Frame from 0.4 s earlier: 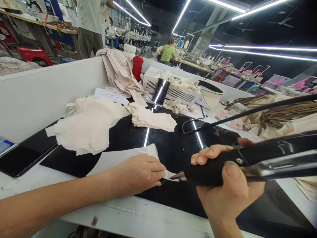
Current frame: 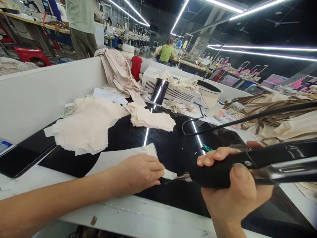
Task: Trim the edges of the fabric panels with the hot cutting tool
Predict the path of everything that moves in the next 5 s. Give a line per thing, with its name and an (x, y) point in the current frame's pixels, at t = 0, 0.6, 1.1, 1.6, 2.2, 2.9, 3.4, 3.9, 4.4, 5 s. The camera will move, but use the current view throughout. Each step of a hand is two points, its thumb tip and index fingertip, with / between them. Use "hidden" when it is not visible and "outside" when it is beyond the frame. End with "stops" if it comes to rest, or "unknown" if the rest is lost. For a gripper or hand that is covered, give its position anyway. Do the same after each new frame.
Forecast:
black hot cutting tool: (260, 165) (259, 149) (239, 146) (228, 143) (219, 141) (228, 145) (233, 152) (241, 156) (260, 159) (265, 180)
cream fabric panel: (129, 161) (136, 173) (138, 184) (136, 182) (136, 184) (137, 184) (135, 186) (135, 189) (137, 176) (133, 178)
left hand: (161, 183)/(161, 179) (145, 161)/(147, 166) (158, 177)/(165, 166) (155, 178)/(160, 167) (154, 177)/(162, 167) (154, 177)/(156, 170) (150, 181)/(159, 171) (153, 177)/(156, 167) (135, 166)/(147, 174) (149, 161)/(154, 162)
right hand: (224, 156)/(249, 144) (223, 142)/(238, 137) (209, 142)/(220, 143) (201, 141)/(211, 141) (191, 140)/(203, 139) (199, 142)/(209, 142) (197, 148)/(212, 144) (205, 153)/(215, 150) (220, 158)/(226, 139) (225, 175)/(228, 155)

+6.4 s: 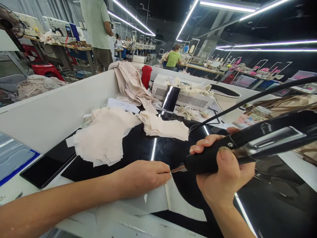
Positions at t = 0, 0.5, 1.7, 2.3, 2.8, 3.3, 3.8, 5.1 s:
black hot cutting tool: (248, 145) (262, 157) (265, 155) (312, 183) outside outside (305, 182) outside
cream fabric panel: (155, 198) (155, 198) (156, 200) (155, 199) (147, 182) (147, 183) (145, 181) (166, 182)
left hand: (161, 177)/(168, 182) (161, 176)/(167, 182) (164, 185)/(168, 188) (164, 184)/(167, 188) (171, 200)/(174, 204) (170, 201)/(177, 205) (171, 202)/(175, 204) (175, 144)/(175, 146)
right hand: (212, 141)/(228, 132) (221, 150)/(236, 138) (223, 151)/(237, 141) (251, 169)/(265, 154) (280, 202)/(291, 179) (264, 191)/(267, 166) (238, 172)/(248, 157) unknown

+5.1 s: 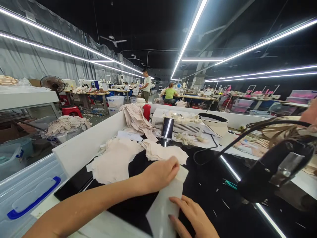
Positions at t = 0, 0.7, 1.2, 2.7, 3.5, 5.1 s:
cream fabric panel: (166, 202) (162, 153) (167, 153) stops
cream fabric panel: (115, 159) (115, 159) (117, 162) (152, 200) (154, 204) (157, 198)
left hand: (175, 169)/(176, 171) (157, 146)/(155, 143) (126, 144)/(123, 141) (162, 181)/(153, 182) (167, 180)/(157, 188) (172, 232)/(175, 222)

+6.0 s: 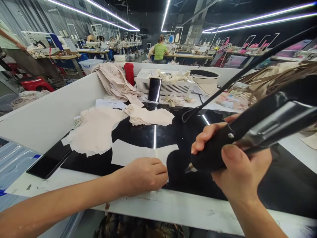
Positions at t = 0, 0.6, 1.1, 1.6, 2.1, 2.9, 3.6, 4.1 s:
black hot cutting tool: (258, 129) (248, 150) (239, 147) (239, 147) (237, 147) (233, 147) stops
left hand: (167, 176)/(159, 181) (167, 177)/(161, 182) (168, 176)/(165, 180) (168, 173)/(165, 176) (165, 174)/(168, 180) stops
right hand: (218, 141)/(224, 123) (213, 164)/(217, 140) (207, 162)/(212, 139) (206, 161)/(212, 139) (206, 161)/(214, 138) (204, 158)/(214, 137) (200, 151)/(213, 135) (199, 152)/(211, 135)

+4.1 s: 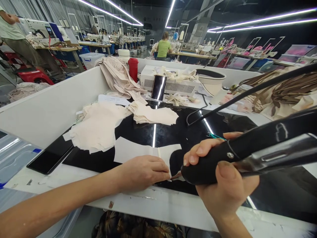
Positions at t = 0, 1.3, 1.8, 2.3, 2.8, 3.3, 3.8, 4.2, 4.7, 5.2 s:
black hot cutting tool: (255, 151) (261, 122) (253, 121) (255, 119) (252, 120) (252, 120) (256, 126) (257, 128) (260, 130) (257, 122)
cream fabric panel: (146, 155) (143, 165) (143, 165) (142, 164) (143, 164) (142, 164) (142, 164) (143, 164) (144, 165) (145, 166)
left hand: (166, 176)/(172, 180) (174, 169)/(179, 163) (172, 168)/(176, 162) (172, 167)/(174, 161) (174, 167)/(175, 162) (172, 167)/(175, 161) (172, 167)/(175, 161) (171, 164)/(176, 161) (166, 164)/(166, 166) (167, 163)/(169, 166)
right hand: (215, 156)/(225, 138) (226, 123)/(233, 123) (221, 123)/(229, 123) (223, 122)/(230, 121) (220, 123)/(228, 122) (220, 123)/(229, 121) (222, 128)/(235, 121) (221, 130)/(232, 124) (223, 132)/(236, 124) (223, 124)/(235, 117)

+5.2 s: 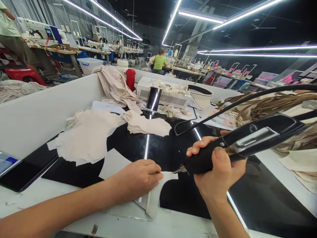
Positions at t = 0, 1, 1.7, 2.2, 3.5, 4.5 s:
black hot cutting tool: (240, 142) (237, 143) (241, 150) (243, 150) (255, 172) (231, 152)
cream fabric panel: (136, 180) (136, 180) (135, 179) (135, 179) (136, 168) (137, 169)
left hand: (159, 177)/(161, 179) (159, 176)/(162, 179) (158, 177)/(162, 179) (158, 176)/(162, 178) (152, 188)/(154, 185) (161, 221)/(164, 186)
right hand: (212, 142)/(222, 135) (210, 142)/(223, 136) (211, 150)/(221, 141) (212, 149)/(224, 142) (209, 169)/(228, 160) (200, 152)/(209, 149)

